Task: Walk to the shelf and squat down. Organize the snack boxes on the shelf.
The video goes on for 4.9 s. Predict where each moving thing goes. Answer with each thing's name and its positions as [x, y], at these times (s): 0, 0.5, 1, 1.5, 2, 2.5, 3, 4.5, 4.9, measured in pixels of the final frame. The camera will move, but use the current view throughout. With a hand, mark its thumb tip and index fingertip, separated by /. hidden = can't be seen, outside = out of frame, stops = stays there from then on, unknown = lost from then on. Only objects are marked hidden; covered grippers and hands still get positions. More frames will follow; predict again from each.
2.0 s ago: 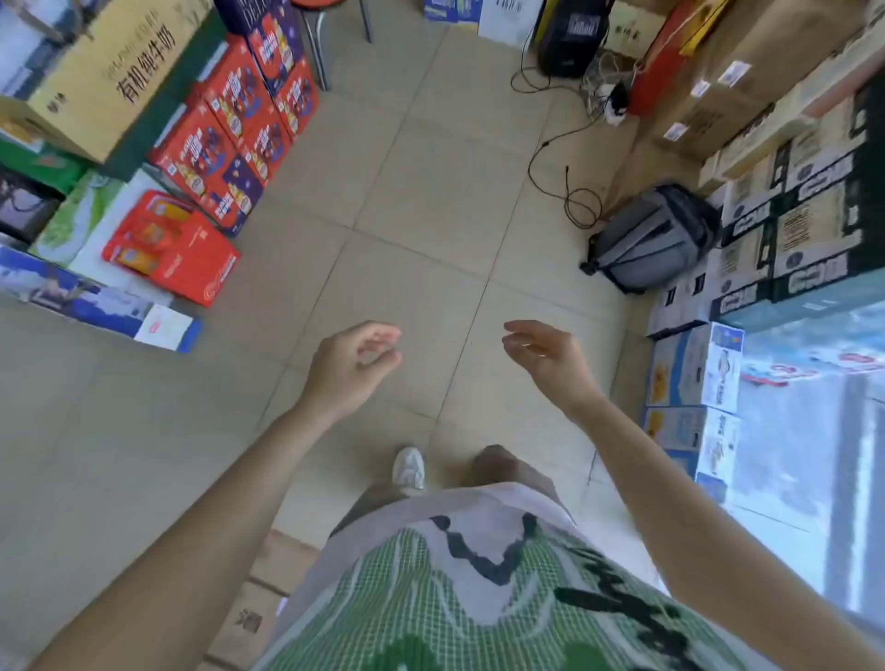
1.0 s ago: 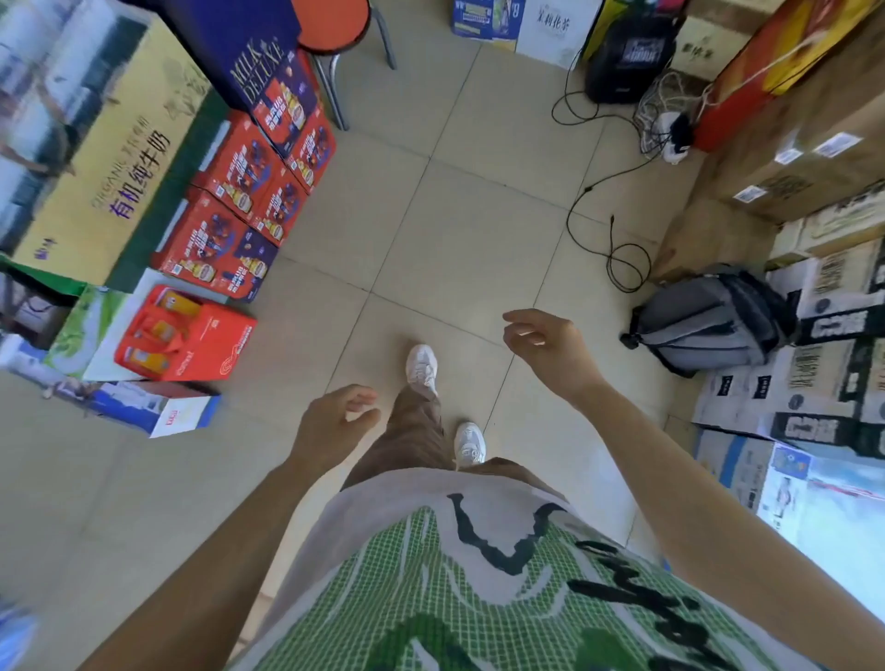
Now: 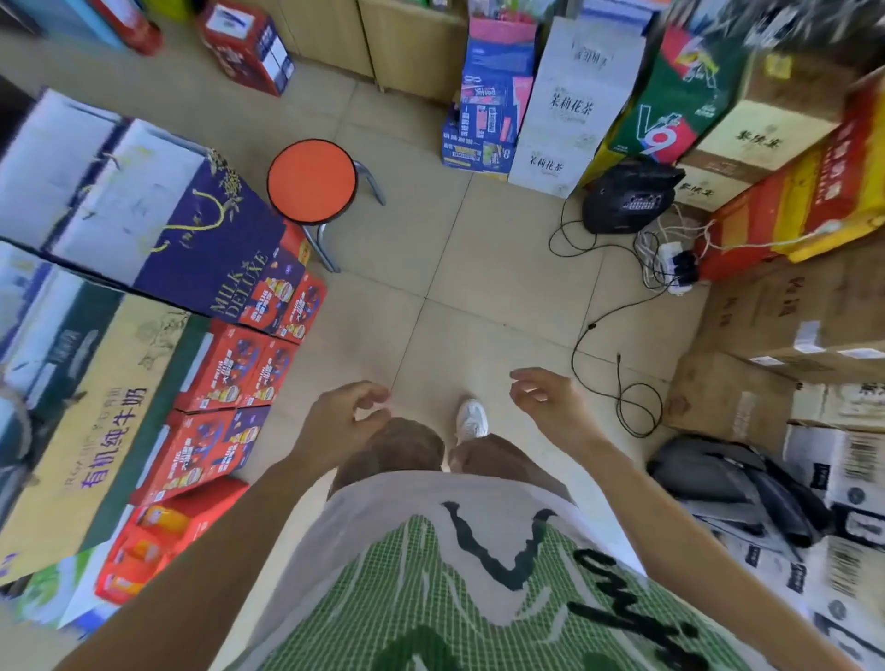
left hand: [390, 412]/[391, 398] [338, 252]/[341, 241] [381, 32]/[383, 35] outside outside outside outside outside outside
right hand: [515, 391]/[509, 379] [460, 180]/[454, 174] [495, 82]/[488, 72] outside outside outside outside outside outside

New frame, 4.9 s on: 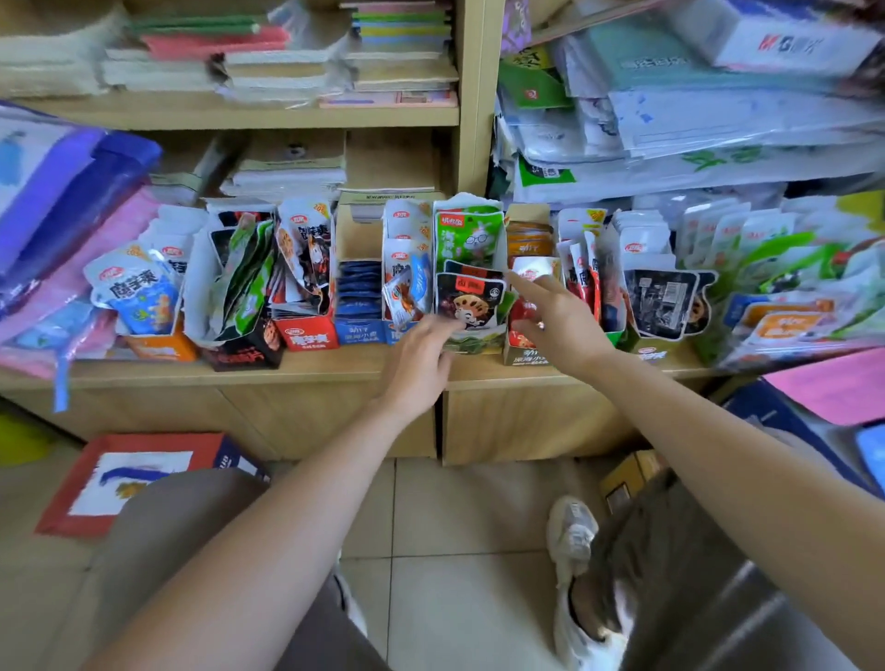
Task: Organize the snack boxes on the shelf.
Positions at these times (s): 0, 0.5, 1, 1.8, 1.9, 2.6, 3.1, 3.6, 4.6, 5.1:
green snack box with red packets: [592, 281] [592, 281] [592, 281] [607, 326] [610, 327] [543, 289] [488, 302] [472, 297] [478, 283] [385, 290]
blue snack box with blue packets: [359, 288] [359, 288] [359, 288] [359, 288] [359, 288] [359, 288] [362, 287] [354, 322] [342, 324] [189, 340]
left hand: [448, 352]/[461, 322] [456, 371]/[463, 327] [514, 409]/[525, 341] [505, 419]/[514, 357] [486, 415]/[489, 363] [373, 373]/[348, 305] [350, 347]/[357, 313] [373, 382]/[320, 350] [371, 374]/[319, 354] [226, 412]/[136, 398]
right hand: [518, 320]/[509, 268] [590, 374]/[622, 346] [563, 384]/[612, 322] [580, 381]/[622, 361] [589, 382]/[633, 365] [535, 387]/[582, 341] [490, 398]/[527, 346] [475, 392]/[514, 338] [476, 383]/[514, 335] [381, 378]/[419, 342]

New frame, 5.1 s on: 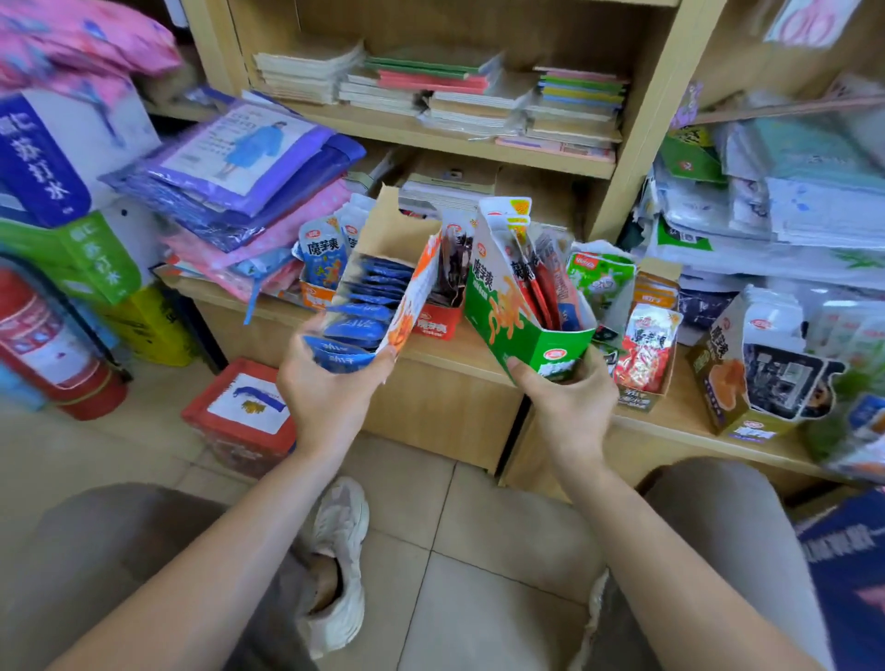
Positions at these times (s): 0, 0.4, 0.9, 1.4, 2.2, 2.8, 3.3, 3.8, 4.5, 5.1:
green snack box with red packets: [528, 296] [498, 326] [483, 321] [478, 318] [483, 304] [487, 294] stops
blue snack box with blue packets: [371, 293] [355, 298] [350, 303] [365, 304] [461, 294] [684, 331] [750, 376] [733, 404] [706, 406] [708, 385]
left hand: [390, 352]/[340, 320] [369, 360]/[315, 328] [361, 368]/[313, 334] [374, 363]/[322, 329] [459, 361]/[414, 318] [663, 419]/[636, 333] [613, 406]/[631, 372] [597, 427]/[628, 385] [617, 441]/[632, 384] [613, 445]/[633, 383]
right hand: [511, 363]/[548, 344] [475, 380]/[513, 367] [445, 368]/[487, 360] [447, 426]/[463, 375] [512, 356]/[527, 314] [668, 388]/[702, 334] [783, 417]/[778, 384] [771, 445]/[762, 414] [760, 430]/[725, 416] [659, 453]/[714, 423]

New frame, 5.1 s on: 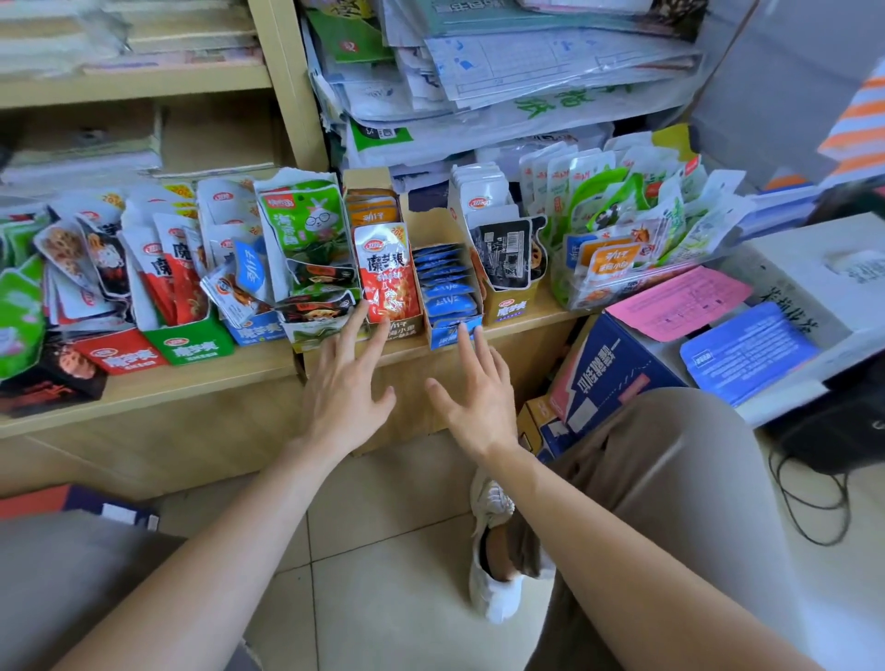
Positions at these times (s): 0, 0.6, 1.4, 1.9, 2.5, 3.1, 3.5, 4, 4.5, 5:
olive-gold snack box with white and black packets: [498, 249] [499, 247] [522, 259] [478, 225] [208, 299] [187, 307] [149, 320] [33, 339] outside [26, 338]
black snack box with green packets: [35, 332] [35, 332] [35, 332] [35, 332] [19, 324] [17, 340] outside outside outside outside
left hand: [394, 388]/[383, 318] [394, 387]/[383, 317] [390, 388]/[384, 320] [181, 401]/[166, 385] [72, 380]/outside [75, 392]/outside [8, 425]/outside outside outside outside
right hand: [431, 377]/[467, 322] [482, 310]/[539, 280] [510, 313]/[542, 295] [458, 318]/[500, 291] [203, 387]/[232, 345] [180, 394]/[204, 354] [149, 407]/[166, 367] [39, 429]/[70, 392] outside/[36, 393] outside/[76, 387]

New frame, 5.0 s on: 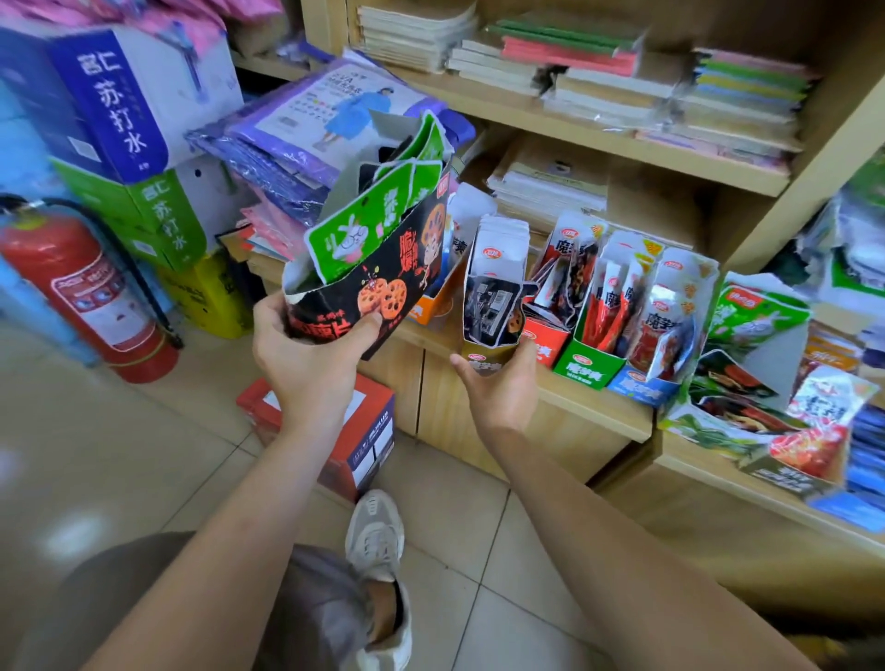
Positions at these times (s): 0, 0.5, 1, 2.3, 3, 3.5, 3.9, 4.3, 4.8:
olive-gold snack box with white and black packets: [492, 297] [485, 280] [485, 278] [482, 291] stops
black snack box with green packets: [371, 256] [357, 257] [381, 257] outside outside outside outside outside outside
left hand: [373, 318]/[312, 296] [362, 322]/[301, 302] [379, 326]/[317, 301] outside outside outside [866, 601]/outside [790, 564]/[836, 500] [720, 537]/[735, 510]
right hand: [451, 352]/[501, 350] [469, 337]/[499, 319] [450, 390]/[462, 338] outside outside outside outside outside [856, 569]/outside

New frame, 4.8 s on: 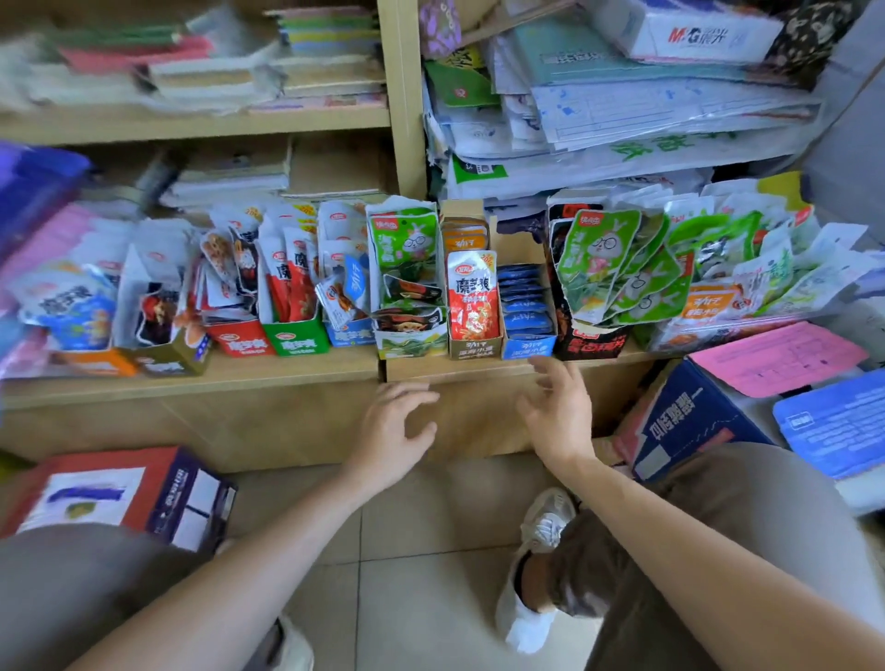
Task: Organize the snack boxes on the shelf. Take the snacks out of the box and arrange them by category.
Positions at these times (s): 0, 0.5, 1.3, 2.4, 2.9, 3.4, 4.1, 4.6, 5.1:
black lotus-root snack packet: [408, 320] [408, 320] [408, 320] [408, 320] [408, 320] [409, 285] [415, 312] [405, 323] [416, 318]
red and white snack packet: [473, 295] [473, 295] [473, 295] [473, 295] [473, 295] [480, 302] [487, 302] [498, 333] [498, 282]
left hand: [434, 424]/[439, 397] [376, 374]/[357, 330] [391, 342]/[377, 301] [399, 375]/[375, 324] [411, 332]/[405, 294] [404, 275]/[392, 247] [416, 315]/[412, 315] [406, 325]/[409, 319] [415, 321]/[416, 312]
right hand: [522, 394]/[533, 357] [435, 351]/[443, 325] [534, 363]/[532, 319] [541, 409]/[527, 369] [475, 299]/[487, 247] [489, 290]/[502, 257] [493, 298]/[500, 273] [500, 344]/[498, 325] [512, 272]/[513, 259]

